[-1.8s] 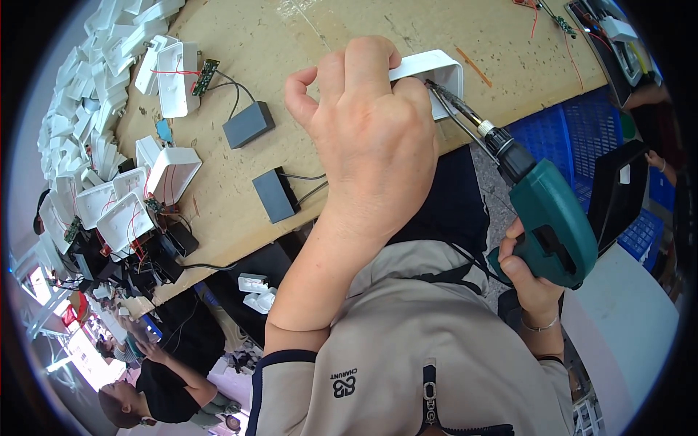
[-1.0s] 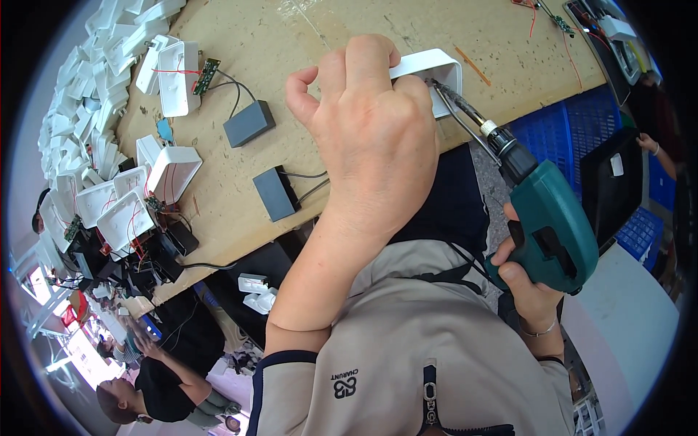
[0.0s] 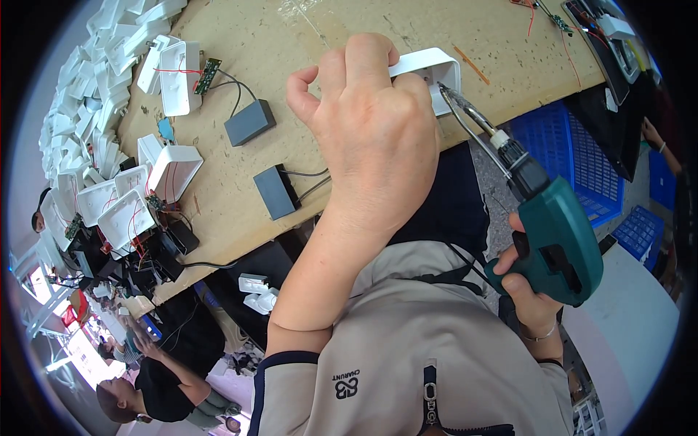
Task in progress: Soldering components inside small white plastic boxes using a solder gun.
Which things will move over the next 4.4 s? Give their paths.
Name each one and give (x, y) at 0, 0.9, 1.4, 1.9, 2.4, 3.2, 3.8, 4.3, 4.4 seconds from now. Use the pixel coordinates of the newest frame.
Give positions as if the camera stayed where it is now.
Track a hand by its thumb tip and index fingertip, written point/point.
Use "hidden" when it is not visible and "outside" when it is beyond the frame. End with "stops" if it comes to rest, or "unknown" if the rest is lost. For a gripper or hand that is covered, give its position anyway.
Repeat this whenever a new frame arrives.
green solder gun: (554, 229) (580, 231) (585, 227) (588, 228) (530, 97) (586, 186) (552, 223) (548, 211) (546, 210)
white plastic box: (418, 81) (404, 91) (404, 91) (408, 84) (414, 86) (410, 77) stops
black module with red-wired circuit board: (277, 192) (279, 191) (280, 191) (285, 191) (292, 189) (298, 186) stops
left hand: (408, 93)/(404, 92) (366, 130)/(369, 108) (405, 140)/(415, 124) (422, 124)/(427, 115) (426, 151)/(428, 138) (400, 83)/(399, 80) stops
right hand: (501, 286)/(529, 216) (529, 272)/(557, 204) (530, 275)/(560, 200) (533, 274)/(565, 197) (521, 131)/(503, 75) (543, 240)/(536, 154) (497, 271)/(519, 213) (494, 264)/(512, 210) (495, 263)/(510, 210)

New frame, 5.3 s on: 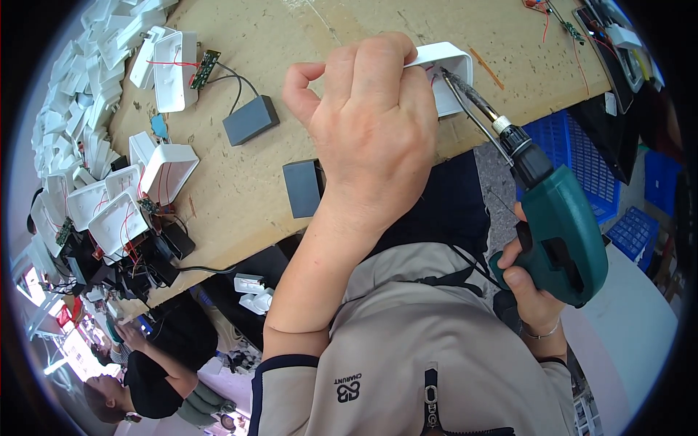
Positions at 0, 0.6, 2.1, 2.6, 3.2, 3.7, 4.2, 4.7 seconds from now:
green solder gun: (560, 223) (561, 223) (560, 222) (574, 239) (593, 226) (593, 211) (580, 190) (591, 171)
white plastic box: (431, 77) (429, 76) (429, 75) (429, 74) (432, 78) (219, 299) (280, 290) (280, 290)
black module with red-wired circuit board: (303, 189) (303, 189) (303, 189) (303, 189) (306, 186) (312, 296) hidden hidden
white plastic box: (143, 60) (143, 60) (143, 60) (143, 60) (143, 60) (143, 60) (143, 60) (154, 46)
left hand: (412, 84)/(411, 80) (411, 82)/(409, 76) (407, 83)/(412, 76) (411, 82)/(412, 74) (428, 128)/(398, 47) (218, 370)/(198, 283) (261, 321)/(241, 291) (161, 59)/(146, 42)
right hand: (503, 274)/(525, 221) (502, 279)/(523, 217) (498, 281)/(523, 213) (507, 286)/(539, 219) (541, 267)/(573, 200) (554, 251)/(580, 184) (540, 235)/(566, 165) (562, 205)/(579, 151)

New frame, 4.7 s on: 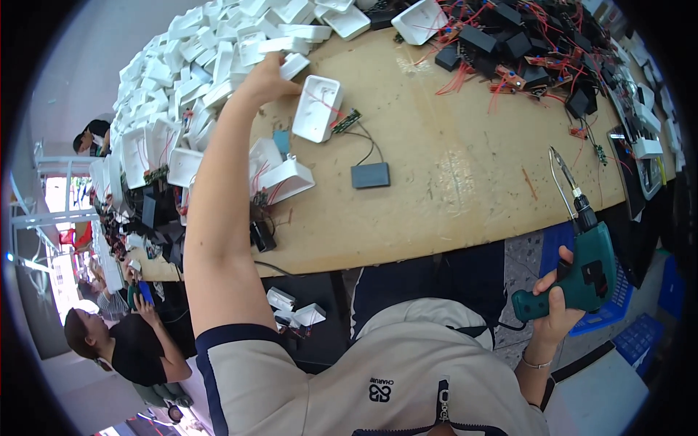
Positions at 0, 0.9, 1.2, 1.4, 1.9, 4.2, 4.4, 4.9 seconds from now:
green solder gun: (586, 264) (595, 266) (597, 266) (597, 266) (599, 269) (541, 311) (539, 308) (540, 295)
white plastic box: (292, 66) (480, 184) (480, 180) (473, 177) (473, 177) (485, 171) stops
black module with red-wired circuit board: hidden hidden hidden hidden (515, 59) (370, 229) stops
left hand: (295, 81)/(284, 58) (477, 214)/(484, 160) (498, 167)/(483, 145) (488, 120)/(497, 107) (434, 7)/(434, 3) (474, 176)/(471, 175) stops
right hand: (559, 285)/(582, 250) (567, 288)/(590, 252) (567, 289)/(589, 252) (568, 287)/(590, 253) (570, 287)/(590, 255) (492, 341)/(518, 301) (487, 337)/(512, 299) (489, 326)/(514, 288)

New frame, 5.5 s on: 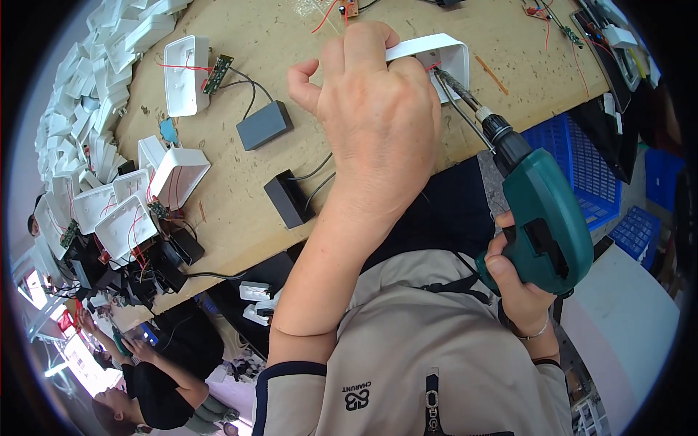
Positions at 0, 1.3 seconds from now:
right hand: (488, 266)/(508, 214) (495, 263)/(521, 206)

